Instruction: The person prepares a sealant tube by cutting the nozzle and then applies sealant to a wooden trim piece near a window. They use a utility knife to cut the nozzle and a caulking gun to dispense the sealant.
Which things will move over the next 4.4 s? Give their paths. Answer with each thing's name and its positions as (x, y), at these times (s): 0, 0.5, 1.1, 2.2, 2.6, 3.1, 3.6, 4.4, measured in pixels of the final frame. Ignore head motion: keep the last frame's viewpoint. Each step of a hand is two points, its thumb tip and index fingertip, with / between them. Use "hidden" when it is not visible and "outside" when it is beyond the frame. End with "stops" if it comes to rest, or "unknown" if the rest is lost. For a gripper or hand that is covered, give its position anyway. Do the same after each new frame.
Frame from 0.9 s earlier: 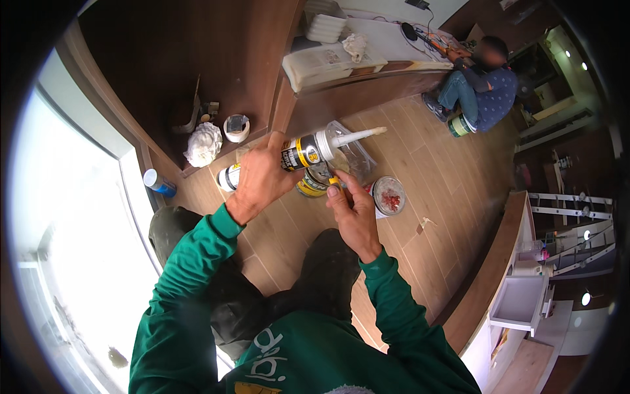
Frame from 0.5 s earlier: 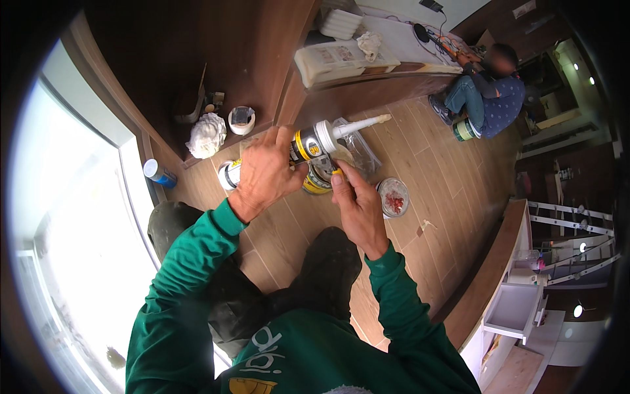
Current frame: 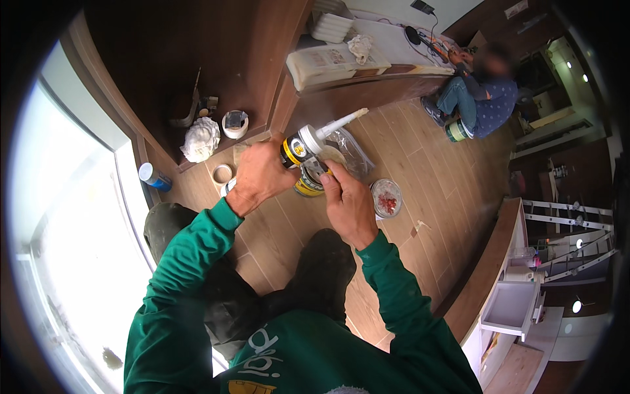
sealant tube with white nozzle: (280, 159) (286, 167) (279, 168) (268, 171) (272, 176) (249, 156) (272, 168) (278, 169)
yellow and black utility knife: (332, 179) (338, 193) (328, 193) (313, 193) (313, 194) (327, 203) (343, 213) (338, 217)
left hand: (292, 168)/(281, 149) (299, 185)/(301, 167) (291, 182)/(286, 162) (277, 177)/(273, 156) (280, 183)/(278, 163) (264, 161)/(256, 149) (293, 169)/(287, 165) (308, 159)/(298, 157)
right hand: (324, 176)/(327, 160) (325, 189)/(327, 172) (321, 191)/(321, 180) (308, 199)/(318, 183) (309, 203)/(315, 190) (319, 208)/(325, 192) (336, 205)/(333, 190) (336, 206)/(323, 186)

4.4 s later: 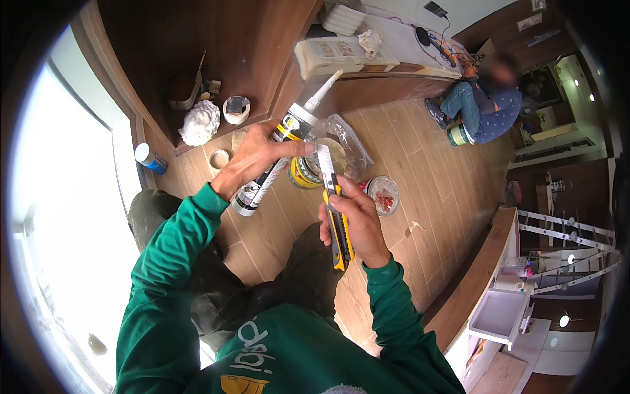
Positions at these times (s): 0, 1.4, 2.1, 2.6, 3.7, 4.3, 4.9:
sealant tube with white nozzle: (276, 156) (274, 157) (271, 162) (274, 165) (273, 168) (271, 162) (270, 163)
yellow and black utility knife: (335, 209) (334, 195) (334, 201) (334, 203) (333, 202) (332, 216) (330, 216)
left hand: (308, 146)/(298, 144) (294, 133)/(289, 147) (294, 133)/(292, 149) (296, 132)/(296, 151) (290, 127)/(290, 154) (285, 120)/(285, 143) (294, 129)/(285, 151)
right hand: (334, 198)/(322, 176) (330, 191)/(332, 159) (332, 189)/(331, 158) (335, 196)/(331, 161) (327, 190)/(327, 167) (324, 204)/(323, 187) (321, 207)/(322, 188)

